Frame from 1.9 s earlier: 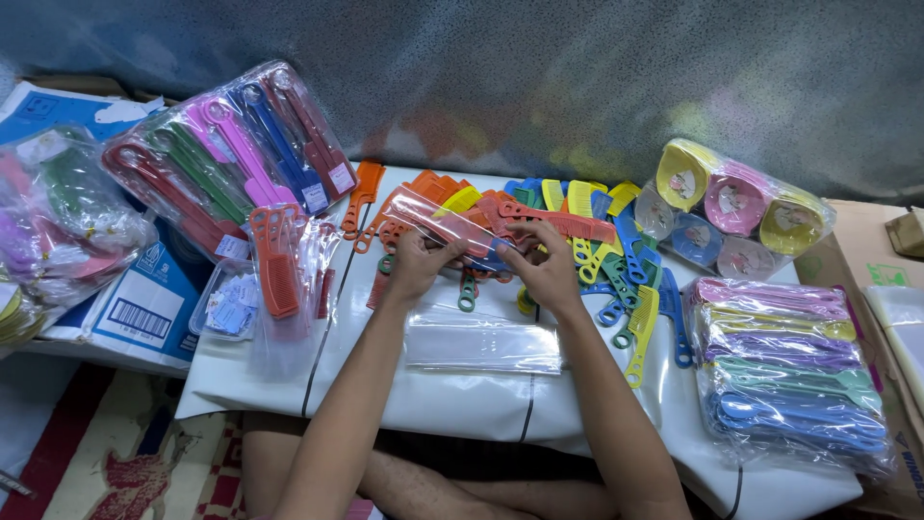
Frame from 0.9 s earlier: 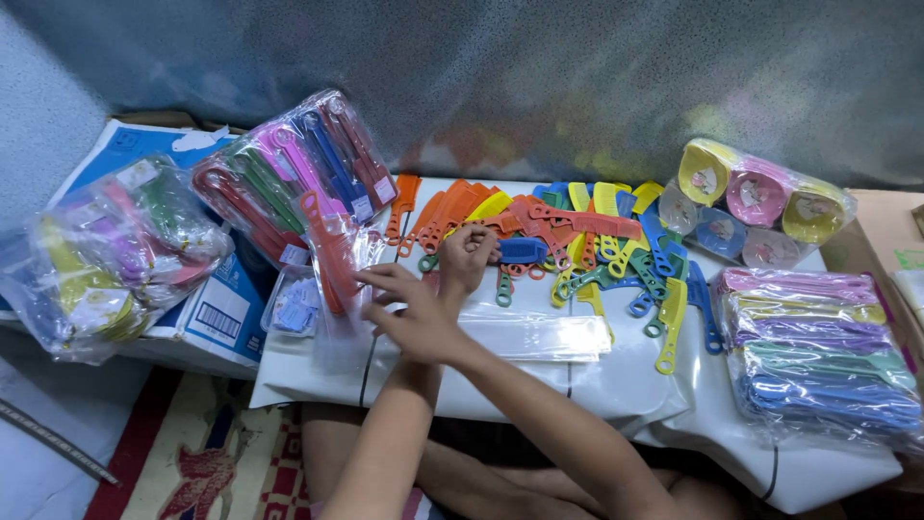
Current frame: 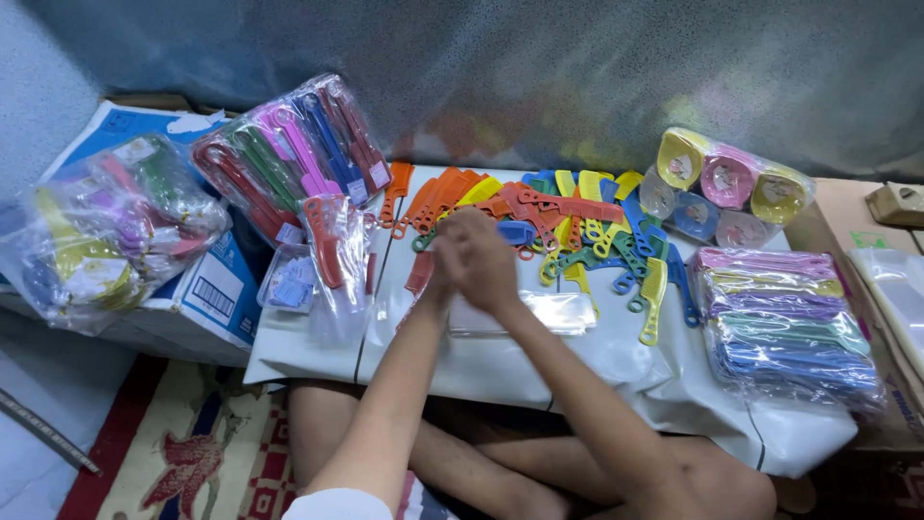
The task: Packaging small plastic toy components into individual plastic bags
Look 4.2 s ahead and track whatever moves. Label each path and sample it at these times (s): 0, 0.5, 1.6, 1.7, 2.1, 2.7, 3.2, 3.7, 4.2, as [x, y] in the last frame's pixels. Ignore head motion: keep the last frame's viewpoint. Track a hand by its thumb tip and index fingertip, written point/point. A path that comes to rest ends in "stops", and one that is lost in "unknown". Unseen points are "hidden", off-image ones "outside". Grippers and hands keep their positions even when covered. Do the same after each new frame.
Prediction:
orange plastic comb: [577, 208] [577, 208] [577, 208] [577, 208] [577, 208] [556, 210] [561, 209] [560, 205] [568, 188]
right hand: [434, 238]/[441, 219] [607, 403]/[600, 322] [634, 298]/[629, 258] [617, 271]/[613, 237] [576, 233]/[580, 196] [571, 230]/[569, 210] [577, 223]/[578, 213] [578, 213]/[578, 210] [588, 200]/[581, 205]

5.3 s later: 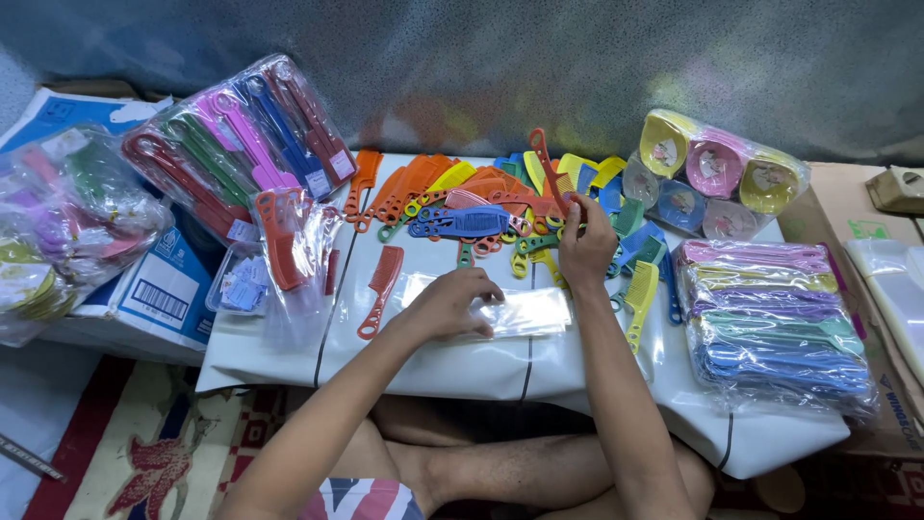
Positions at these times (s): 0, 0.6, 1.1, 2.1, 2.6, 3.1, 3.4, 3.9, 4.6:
orange plastic comb: [550, 173] [539, 190] [548, 186] [519, 239] [519, 239] [519, 239] [519, 239] [540, 214] [515, 198]
clear plastic sleeve: [508, 309] [510, 310] [507, 292] [425, 188] [425, 184] [422, 187] [430, 195] [430, 199] [421, 206]
left hand: [490, 338]/[498, 303] [495, 314]/[511, 298] [499, 279]/[509, 268] [432, 203]/[424, 188] [431, 206]/[424, 188] [428, 204]/[421, 187] [434, 212]/[423, 187] [435, 205]/[427, 201] [448, 213]/[427, 195]
right hand: [579, 202]/[575, 195] [561, 210]/[560, 205] [578, 207]/[571, 202] unknown

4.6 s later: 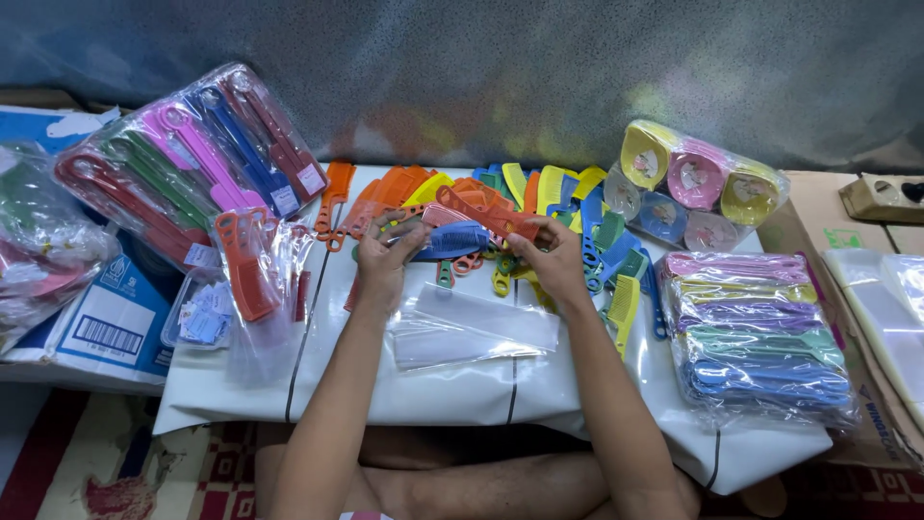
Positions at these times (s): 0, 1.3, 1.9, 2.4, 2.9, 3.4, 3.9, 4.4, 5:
orange plastic comb: [494, 215] [484, 229] [471, 232] [461, 234] [452, 233] [444, 242] [468, 228] [456, 228] [452, 227]
clear plastic sleeve: [396, 225] [389, 225] [396, 223] [418, 223] [430, 225] [431, 241] [446, 225] [441, 225] [438, 225]
left hand: [424, 231]/[402, 212] [417, 230]/[397, 211] [421, 231]/[397, 211] [430, 232]/[424, 218] [438, 237]/[439, 231] [458, 258]/[453, 247] [429, 233]/[427, 230] stops
right hand: [507, 236]/[518, 222] [508, 234]/[511, 227] [502, 240]/[506, 236] [506, 238]/[506, 228] [501, 241]/[498, 235] [488, 254]/[486, 240] [514, 233]/[514, 221] [504, 236]/[512, 222] [500, 240]/[508, 221]

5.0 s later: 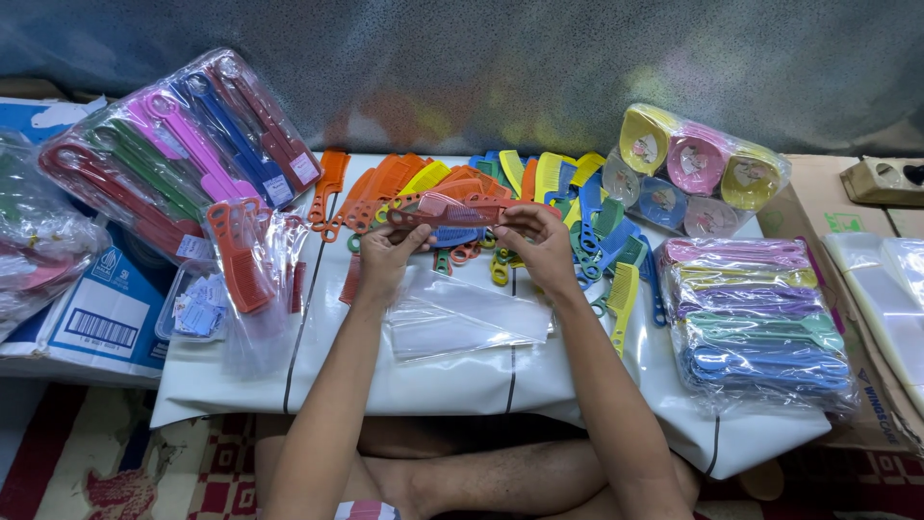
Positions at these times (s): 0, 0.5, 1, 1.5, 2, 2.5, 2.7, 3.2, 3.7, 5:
orange plastic comb: [449, 217] [446, 216] [445, 218] [439, 217] [431, 215] [447, 221] [476, 203] [415, 236] [236, 264] [246, 260]
clear plastic sleeve: [435, 215] [433, 213] [432, 216] [432, 216] [436, 214] [444, 221] [470, 199] [411, 233] [241, 268] [253, 278]
left hand: [429, 225]/[424, 222] [428, 225]/[424, 222] [433, 227]/[429, 226] [430, 224]/[427, 225] [421, 219]/[418, 226] [436, 227]/[429, 230] [430, 223]/[429, 218] [408, 215]/[420, 217] [425, 226]/[430, 225] [427, 221]/[430, 217]
right hand: [497, 229]/[506, 210] [494, 233]/[501, 214] [489, 239]/[490, 221] [499, 228]/[489, 221] [512, 224]/[515, 215] [494, 244]/[499, 218] [508, 233]/[517, 212] [430, 260]/[424, 244] [244, 298]/[251, 277] [550, 231]/[550, 225]

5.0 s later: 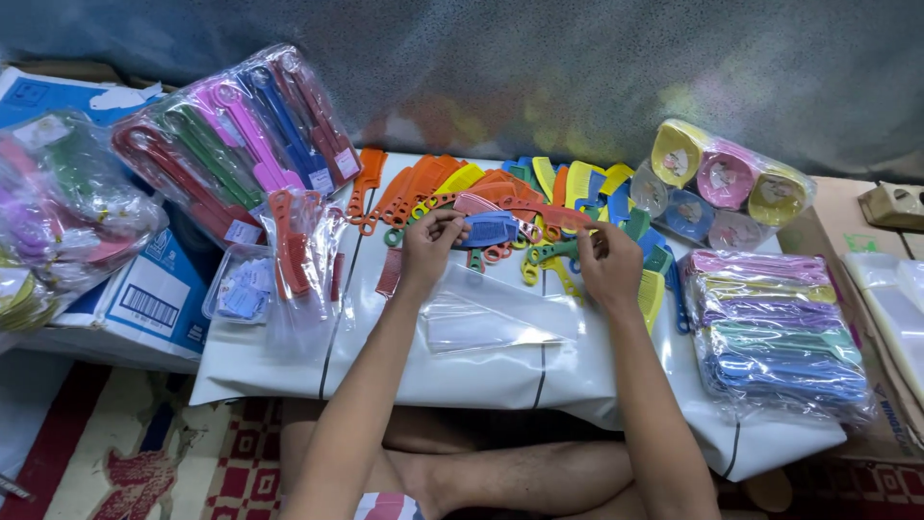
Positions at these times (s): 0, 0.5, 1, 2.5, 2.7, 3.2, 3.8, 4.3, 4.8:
orange plastic comb: [556, 215] [550, 213] [558, 212] [557, 229] [551, 229] [560, 225] [561, 214] [540, 238] [550, 227]
clear plastic sleeve: hidden hidden hidden hidden [500, 303] [500, 303] [516, 288] [512, 278] [444, 212]
left hand: [462, 220]/[465, 216] [465, 219]/[467, 218] [465, 224]/[468, 221] [458, 221]/[463, 219] [452, 219]/[457, 216] [507, 297]/[508, 268] [504, 281]/[506, 264] [496, 255]/[503, 247] [453, 224]/[446, 205]
right hand: [580, 235]/[580, 230] [577, 233]/[577, 219] [580, 225]/[584, 220] [568, 243]/[582, 215] [561, 247]/[577, 217] [570, 247]/[582, 218] [572, 251]/[567, 233] [558, 266]/[560, 254] [564, 252]/[566, 238]

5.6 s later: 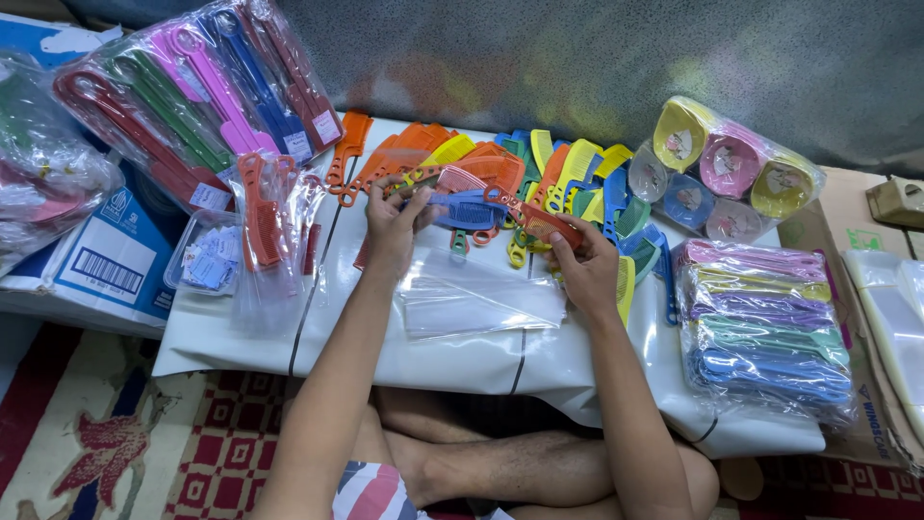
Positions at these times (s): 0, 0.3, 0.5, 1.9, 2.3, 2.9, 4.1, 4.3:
orange plastic comb: [537, 220] [539, 218] [539, 217] [508, 176] [494, 195] [509, 189] [496, 207] [492, 212]
right hand: [555, 234]/[558, 212] [556, 234]/[559, 212] [555, 235]/[558, 214] [543, 181]/[534, 183] [530, 194]/[522, 193] [533, 202]/[532, 180] [518, 218]/[510, 204] [514, 223]/[505, 207]

